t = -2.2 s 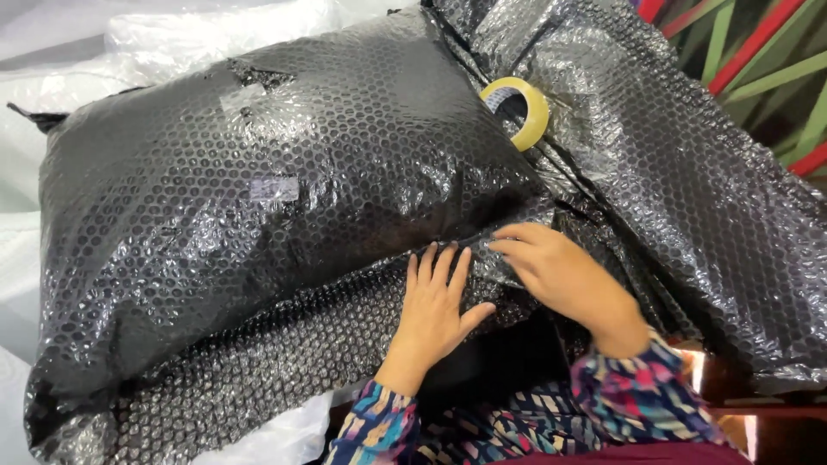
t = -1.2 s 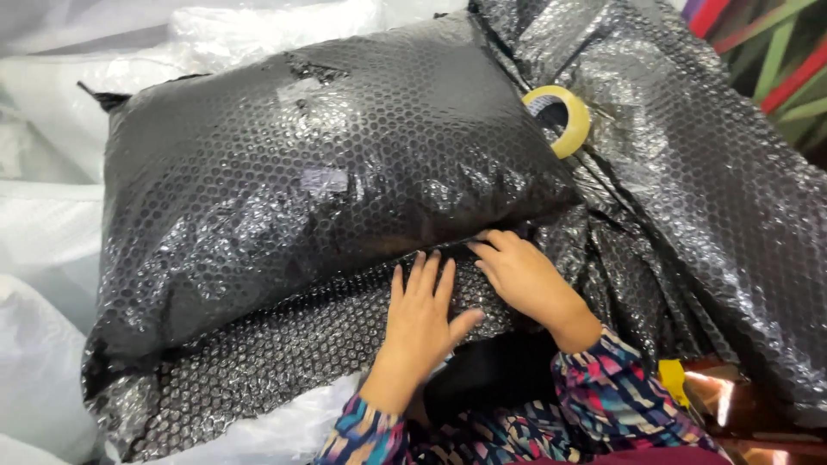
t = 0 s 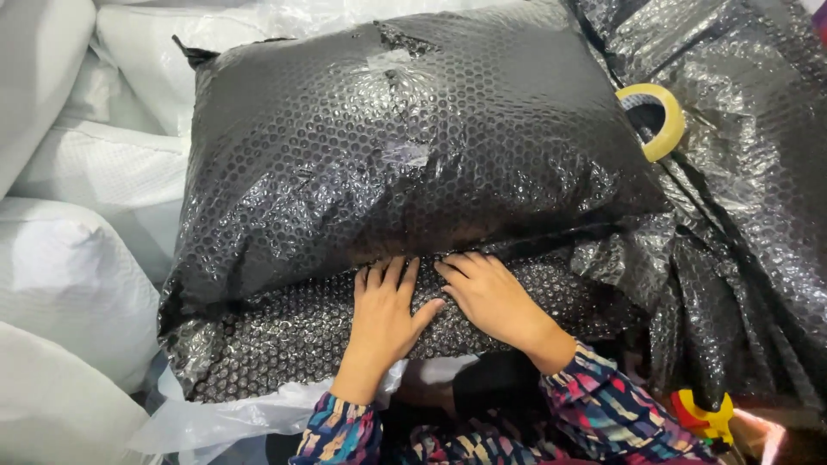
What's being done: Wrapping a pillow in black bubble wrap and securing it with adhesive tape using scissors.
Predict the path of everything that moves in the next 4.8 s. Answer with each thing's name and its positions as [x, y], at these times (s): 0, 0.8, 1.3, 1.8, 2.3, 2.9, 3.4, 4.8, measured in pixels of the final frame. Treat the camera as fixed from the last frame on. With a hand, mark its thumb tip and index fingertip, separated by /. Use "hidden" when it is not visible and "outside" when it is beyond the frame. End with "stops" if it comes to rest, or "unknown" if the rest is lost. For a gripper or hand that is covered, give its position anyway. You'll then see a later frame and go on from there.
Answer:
left hand: [441, 301]/[414, 259] [414, 259]/[412, 259] [415, 252]/[415, 251] [408, 261]/[408, 245] [409, 268]/[421, 249] [392, 264]/[402, 242] [381, 269]/[392, 249] [302, 295]/[299, 278]
right hand: [444, 286]/[438, 269] [446, 284]/[441, 273] [446, 283]/[444, 276] [446, 284]/[439, 276] [423, 277]/[426, 258] [416, 249]/[407, 234] [418, 241]/[405, 227] [364, 295]/[353, 261]

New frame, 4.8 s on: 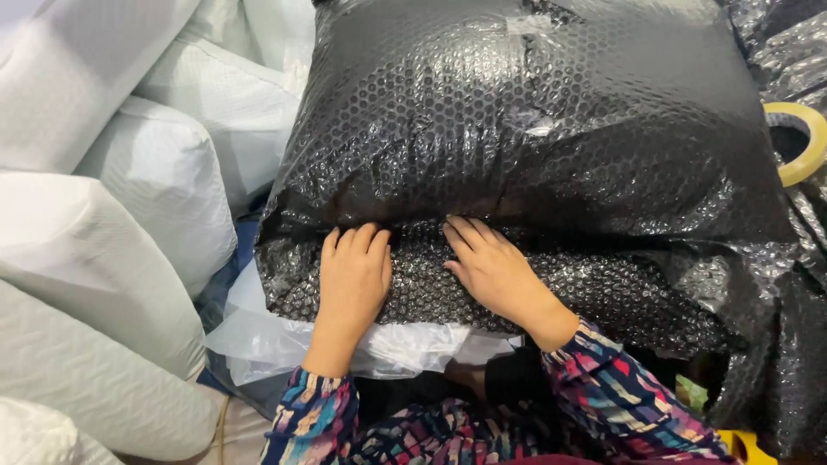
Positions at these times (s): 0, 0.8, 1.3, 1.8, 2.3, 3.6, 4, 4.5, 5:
left hand: [390, 247]/[390, 231] [269, 272]/[273, 258] [279, 273]/[274, 243] [386, 251]/[385, 228] [534, 257]/[561, 232] [756, 315]/[759, 268] [735, 363]/[752, 300] [666, 352]/[662, 268] [719, 386]/[704, 283]
right hand: [448, 261]/[443, 227] [329, 292]/[318, 244] [306, 303]/[304, 246] [509, 265]/[513, 237] [557, 277]/[559, 254] [769, 370]/[799, 323] [811, 376]/outside [802, 391]/[770, 327] [817, 359]/[773, 308]

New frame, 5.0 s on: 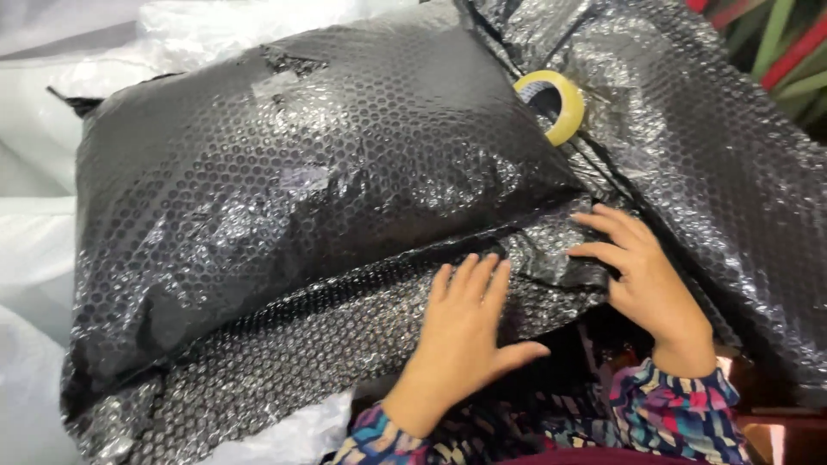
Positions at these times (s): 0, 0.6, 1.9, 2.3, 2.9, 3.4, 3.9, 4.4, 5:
pillow in black bubble wrap: [304, 191] [320, 178] [322, 186] [325, 183] [305, 190] [308, 189] [302, 187] [313, 183] [321, 182]
left hand: [544, 350]/[504, 264] [530, 258]/[521, 239] [529, 319]/[503, 272] [487, 321]/[452, 276] [87, 437]/[59, 421] [113, 424]/[70, 400] [152, 415]/[111, 400] [187, 405]/[187, 394] [157, 401]/[157, 365]
right hand: [620, 284]/[574, 256] [587, 222]/[592, 190] [511, 269]/[503, 236] [501, 270]/[492, 239] [442, 279]/[431, 260] [149, 422]/[117, 394] [174, 397]/[141, 381] [171, 366]/[157, 357] [193, 372]/[173, 370]

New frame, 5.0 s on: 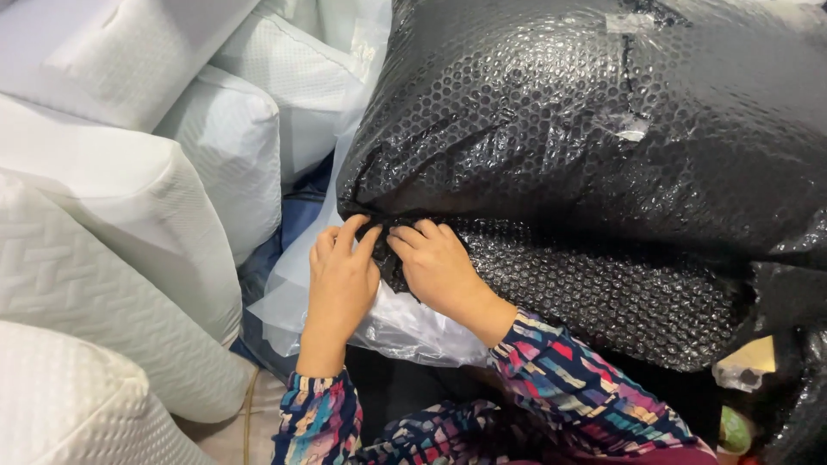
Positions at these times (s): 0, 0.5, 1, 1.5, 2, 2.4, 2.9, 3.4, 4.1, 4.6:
pillow in black bubble wrap: [615, 139] [599, 138] [616, 143] [628, 136] [651, 127] [644, 129] [645, 121] stops
left hand: [366, 258]/[379, 230] [377, 273]/[384, 243] [397, 276]/[406, 255] [373, 216]/[371, 203] [395, 170]/[392, 159] [388, 163]/[384, 159] [390, 150]/[387, 149] [394, 149]/[391, 148] [400, 162]/[413, 151] [434, 184]/[453, 175]
right hand: [404, 251]/[389, 240] [590, 296]/[570, 264] [768, 368]/[765, 297] [826, 284]/[822, 261] outside outside outside outside [826, 168]/outside [808, 172]/[821, 165]

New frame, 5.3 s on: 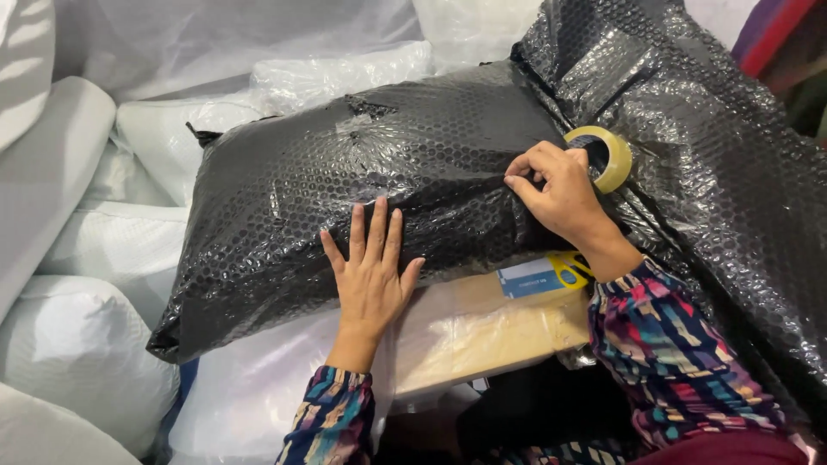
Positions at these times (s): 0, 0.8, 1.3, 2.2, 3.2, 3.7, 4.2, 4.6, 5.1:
roll of clear yellowish tape: [596, 159] [596, 159] [594, 155] [547, 148] [473, 185] [476, 184] [471, 185] [477, 184] [437, 319]
left hand: [424, 254]/[401, 208] [423, 209]/[414, 171] [424, 207]/[415, 172] [424, 207]/[414, 173] [432, 233]/[429, 196] [385, 244]/[361, 222] [373, 218]/[361, 220] [371, 213]/[360, 218] [368, 213]/[358, 218]
right hand: [509, 181]/[510, 174] [516, 171]/[512, 170] [602, 147]/[624, 124] [584, 126]/[576, 111] [493, 156]/[495, 149] [492, 158]/[495, 152] [489, 156]/[493, 151] [498, 156]/[494, 150] [452, 295]/[440, 273]

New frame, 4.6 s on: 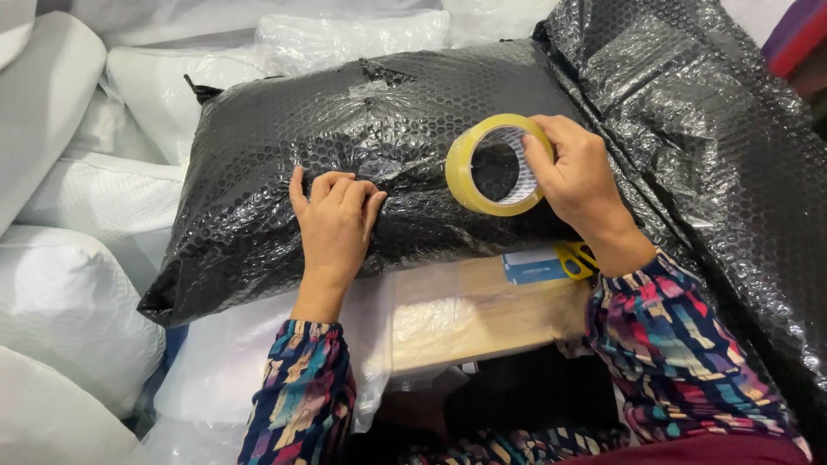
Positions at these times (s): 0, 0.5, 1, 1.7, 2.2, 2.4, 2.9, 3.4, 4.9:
roll of clear yellowish tape: [500, 165] [445, 302] [433, 304] [430, 305] [416, 319] [416, 296] [430, 308] stops
left hand: [385, 188]/[373, 192] [382, 187]/[371, 192] [390, 185]/[376, 188] [382, 189]/[371, 193] [383, 191]/[373, 195] [383, 191]/[373, 195] [385, 194]/[375, 198] [378, 213]/[375, 208] [374, 208]/[366, 208]
right hand: [527, 137]/[521, 131] [464, 278]/[452, 255] [451, 280]/[452, 262] [449, 311]/[447, 287] [433, 351]/[439, 340] [433, 327]/[431, 318] [455, 336]/[449, 316] [467, 319]/[462, 295] [529, 171]/[538, 173]

